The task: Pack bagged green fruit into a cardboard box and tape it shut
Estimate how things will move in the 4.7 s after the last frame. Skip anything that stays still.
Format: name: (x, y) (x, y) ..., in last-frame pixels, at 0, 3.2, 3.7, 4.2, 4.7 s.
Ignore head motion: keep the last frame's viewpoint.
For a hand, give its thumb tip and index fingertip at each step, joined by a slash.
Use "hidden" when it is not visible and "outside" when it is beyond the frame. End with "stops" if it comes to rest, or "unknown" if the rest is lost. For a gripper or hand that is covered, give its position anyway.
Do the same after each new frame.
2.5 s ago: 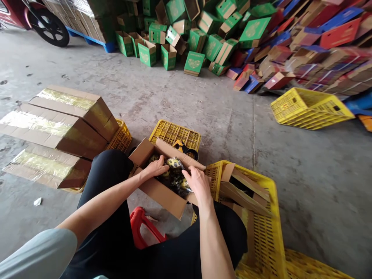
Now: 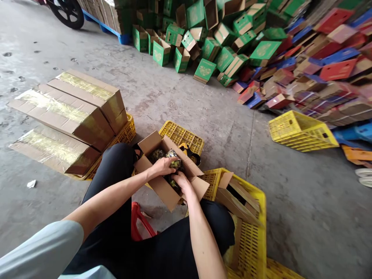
right hand: (172, 176)/(170, 173) (178, 177)/(177, 178) (184, 175)/(180, 176) stops

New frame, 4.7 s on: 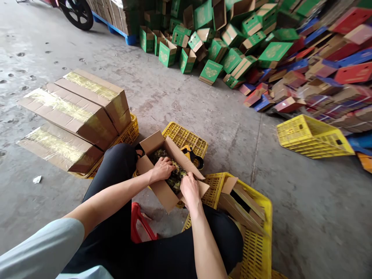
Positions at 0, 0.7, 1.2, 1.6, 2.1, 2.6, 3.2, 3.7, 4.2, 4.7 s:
bagged green fruit: (173, 174) (171, 172) (173, 171) (171, 172) (171, 173) (167, 169) (170, 171) (166, 170) (168, 173) (168, 179)
left hand: (170, 172)/(175, 171) (162, 170)/(164, 160) (171, 161)/(171, 153) (172, 163)/(171, 156) (169, 160)/(173, 155) (161, 160)/(165, 157) (161, 162)/(165, 153) (162, 165)/(167, 158) (168, 158)/(166, 162) (168, 167)/(166, 167)
right hand: (186, 179)/(183, 179) (181, 182)/(179, 181) (179, 174)/(182, 169) (174, 173)/(174, 172) (180, 176)/(181, 177) (167, 177)/(168, 165) (182, 166)/(179, 170) (167, 171)/(169, 161) (176, 174)/(174, 170) (173, 182)/(175, 174)

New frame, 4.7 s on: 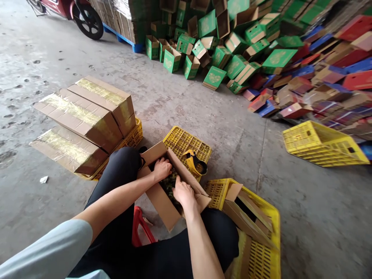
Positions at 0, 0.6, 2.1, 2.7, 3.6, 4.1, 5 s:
left hand: (170, 172)/(169, 171) (168, 175)/(171, 177) (164, 175)/(164, 173) stops
right hand: (176, 187)/(177, 179) (178, 189)/(177, 182) (169, 166)/(164, 160) (170, 172)/(166, 162) (176, 171)/(175, 167) (174, 168)/(174, 168) (173, 167)/(171, 169)

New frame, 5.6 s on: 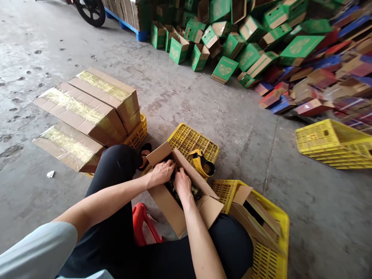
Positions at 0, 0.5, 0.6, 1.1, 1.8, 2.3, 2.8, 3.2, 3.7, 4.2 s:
left hand: (170, 171)/(173, 168) (168, 171)/(169, 169) (168, 172)/(169, 169) (179, 191)/(185, 186) (177, 192)/(184, 185) (178, 191)/(185, 185) (168, 200)/(163, 189) (174, 203)/(168, 193) (169, 180)/(170, 180) (167, 183)/(170, 181)
right hand: (179, 175)/(176, 173) (177, 180)/(173, 168) (182, 181)/(178, 170) (194, 196)/(192, 185) (194, 197)/(191, 192) (192, 189)/(191, 187) (200, 204)/(206, 196) (197, 197)/(209, 189) unknown

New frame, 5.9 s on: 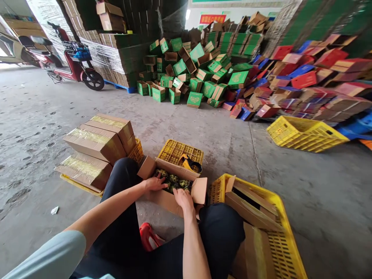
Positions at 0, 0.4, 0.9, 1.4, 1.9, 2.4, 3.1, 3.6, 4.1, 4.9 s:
bagged green fruit: (173, 182) (172, 182) (171, 181) (173, 180) (170, 181) (170, 181) (170, 179) (167, 178) (165, 177) (162, 175)
left hand: (165, 187)/(167, 185) (164, 204)/(163, 188) (166, 191)/(165, 183) unknown
right hand: (175, 188)/(176, 193) (173, 189)/(174, 196) (174, 187)/(175, 191) (175, 184)/(178, 183) (185, 180)/(187, 173) (186, 181)/(190, 170) (202, 190)/(209, 189) unknown

